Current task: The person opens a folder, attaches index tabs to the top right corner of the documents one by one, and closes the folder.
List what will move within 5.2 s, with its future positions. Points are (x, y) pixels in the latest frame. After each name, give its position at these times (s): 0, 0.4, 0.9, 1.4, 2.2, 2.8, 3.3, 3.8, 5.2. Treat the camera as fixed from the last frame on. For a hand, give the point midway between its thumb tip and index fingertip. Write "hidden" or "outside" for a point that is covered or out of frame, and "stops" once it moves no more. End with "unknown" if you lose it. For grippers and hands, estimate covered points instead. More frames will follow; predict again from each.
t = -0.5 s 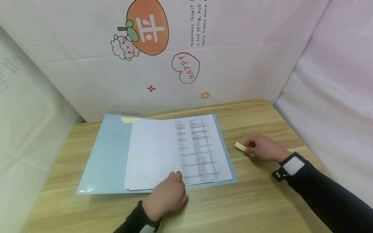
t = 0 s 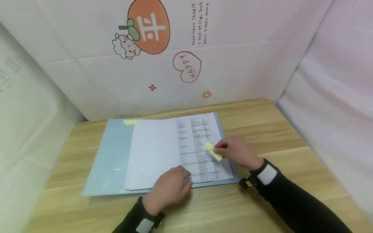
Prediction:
yellow index tab pad: (214, 151) (198, 160) (192, 170) (188, 180) (182, 186) (197, 190) (233, 218) (226, 212) hidden
yellow index tab: hidden hidden hidden (190, 171) (202, 167) (216, 160) (228, 155) (236, 153) (238, 148)
left hand: (194, 179) (195, 166) (196, 168) (192, 173) (184, 178) (202, 191) (232, 229) outside (257, 169)
right hand: (219, 151) (203, 159) (197, 169) (196, 173) (209, 170) (221, 161) (234, 156) (242, 155) (241, 149)

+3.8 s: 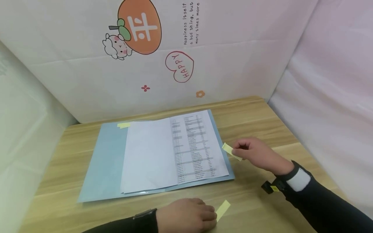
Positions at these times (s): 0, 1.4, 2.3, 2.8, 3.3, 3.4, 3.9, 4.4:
yellow index tab pad: (222, 210) hidden hidden (245, 148) (245, 148) (245, 148) hidden hidden
yellow index tab: (231, 151) (233, 146) (211, 142) (198, 139) (206, 139) (207, 140) (214, 131) (212, 122)
left hand: outside (252, 167) (209, 142) (201, 140) (203, 144) (202, 145) (196, 141) (198, 148)
right hand: (236, 153) (236, 147) (222, 148) (212, 143) (206, 142) (207, 142) (215, 134) (215, 127)

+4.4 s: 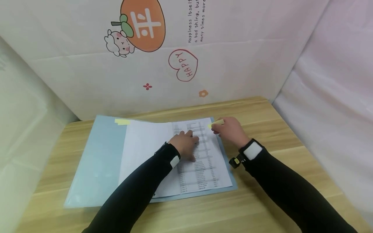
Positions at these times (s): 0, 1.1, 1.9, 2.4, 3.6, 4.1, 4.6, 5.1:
yellow index tab: (216, 123) (209, 117) (211, 116) (208, 119) (207, 120) (211, 118) stops
left hand: (201, 149) (210, 136) (212, 131) (211, 131) (208, 138) stops
right hand: (218, 128) (214, 121) (214, 121) (215, 107) (215, 123) (212, 133) (225, 152) (224, 149)

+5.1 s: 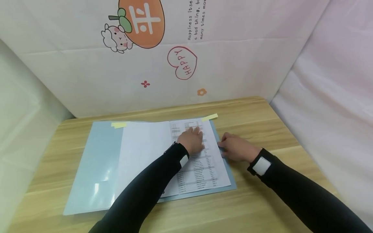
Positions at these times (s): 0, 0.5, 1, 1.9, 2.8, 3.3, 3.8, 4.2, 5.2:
yellow index tab: (210, 117) (210, 117) (210, 117) (210, 117) (198, 112) (192, 113) (161, 109) (136, 119) (120, 127)
printed document page: (200, 158) (200, 158) (200, 158) (200, 158) (191, 141) (186, 142) (186, 145) (165, 152) (150, 160)
left hand: (206, 139) (212, 179) (206, 178) (202, 182) (215, 161) (208, 165) (189, 161) (160, 165) (133, 178)
right hand: (223, 149) (223, 148) (223, 149) (221, 170) (218, 169) stops

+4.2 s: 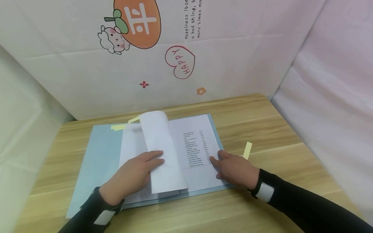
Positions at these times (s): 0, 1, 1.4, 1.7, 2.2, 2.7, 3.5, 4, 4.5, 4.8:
yellow index tab: (134, 120) (117, 128) stops
printed document page: (163, 152) (148, 161) (145, 161) stops
left hand: (160, 165) (133, 179) (138, 183) (160, 184) (184, 195) (183, 195) stops
right hand: (217, 168) (217, 169) (217, 168) (217, 168) (218, 168) (169, 160) (168, 151) (182, 181) (221, 179) (228, 177)

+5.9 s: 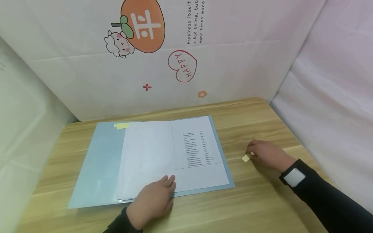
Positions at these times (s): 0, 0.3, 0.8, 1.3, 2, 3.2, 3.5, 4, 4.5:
yellow index tab pad: (248, 157) (248, 156) (248, 155) (251, 155) (226, 159) (195, 178) (191, 179) (176, 174) (190, 175)
yellow index tab: hidden hidden hidden hidden hidden (203, 183) (201, 180) (207, 181) (199, 190)
right hand: (253, 156) (255, 156) (255, 155) (256, 156) (229, 159) (200, 178) (202, 179) (209, 180) (207, 190)

